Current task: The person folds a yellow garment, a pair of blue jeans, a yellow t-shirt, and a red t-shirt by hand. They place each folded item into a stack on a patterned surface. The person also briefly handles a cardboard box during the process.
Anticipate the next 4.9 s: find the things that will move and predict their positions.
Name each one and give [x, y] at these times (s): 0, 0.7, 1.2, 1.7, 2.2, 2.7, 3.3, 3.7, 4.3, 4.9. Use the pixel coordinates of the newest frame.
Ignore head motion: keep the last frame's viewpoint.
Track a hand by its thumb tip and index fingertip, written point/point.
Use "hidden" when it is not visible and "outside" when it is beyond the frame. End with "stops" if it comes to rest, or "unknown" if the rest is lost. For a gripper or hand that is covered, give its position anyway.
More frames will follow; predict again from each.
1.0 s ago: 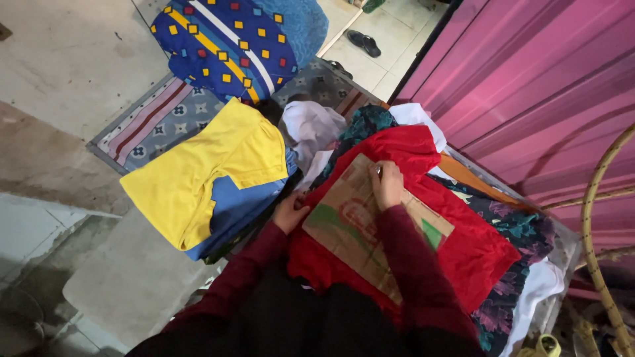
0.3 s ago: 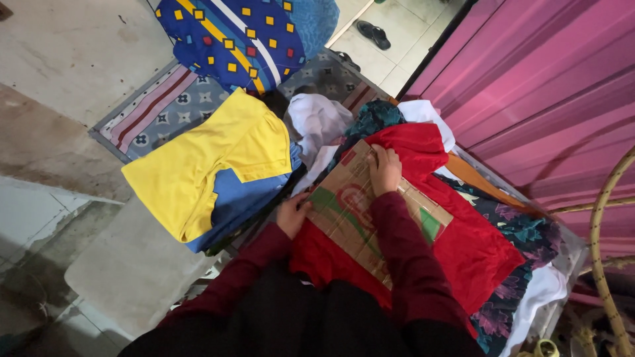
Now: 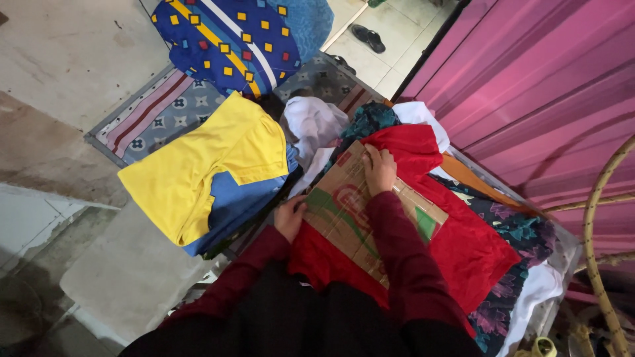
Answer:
red t-shirt: [422, 236] [412, 238] [413, 236] [413, 236] [413, 236] [417, 236] [446, 234] [451, 248] [444, 245] [434, 234]
flat printed cardboard sheet: [365, 211] [378, 245] [378, 238] [379, 230] [380, 227] [380, 237] [405, 216] [426, 246] stops
left hand: [305, 204]/[305, 195] [294, 239]/[285, 229] [315, 202]/[311, 198] [313, 204]/[309, 201] [314, 204]/[307, 199] [305, 261]/[296, 256] [353, 194]/[354, 194] [368, 228]/[373, 206] [368, 231]/[375, 207] [367, 224]/[373, 204]
right hand: [364, 155]/[367, 144] [389, 199]/[394, 180] [393, 178]/[398, 172] [389, 171]/[392, 165] [388, 169]/[393, 164] [375, 226]/[376, 194] [388, 219]/[383, 194] [393, 247]/[399, 230] [501, 350]/[501, 335] [489, 212]/[491, 207]

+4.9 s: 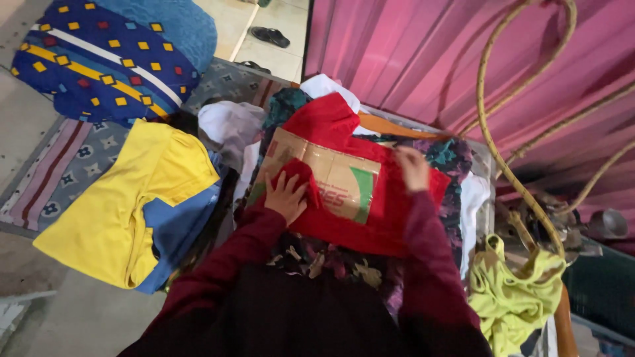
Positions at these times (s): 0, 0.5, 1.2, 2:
red t-shirt: [369, 190] [366, 208] [366, 195] [365, 204]
left hand: [305, 202]/[305, 183] [305, 205]/[301, 189] [305, 193]/[312, 176] [344, 171]/[349, 166]
right hand: [402, 153]/[402, 148] [320, 186]/[316, 180] [397, 177]/[395, 164] [429, 204]/[432, 197]

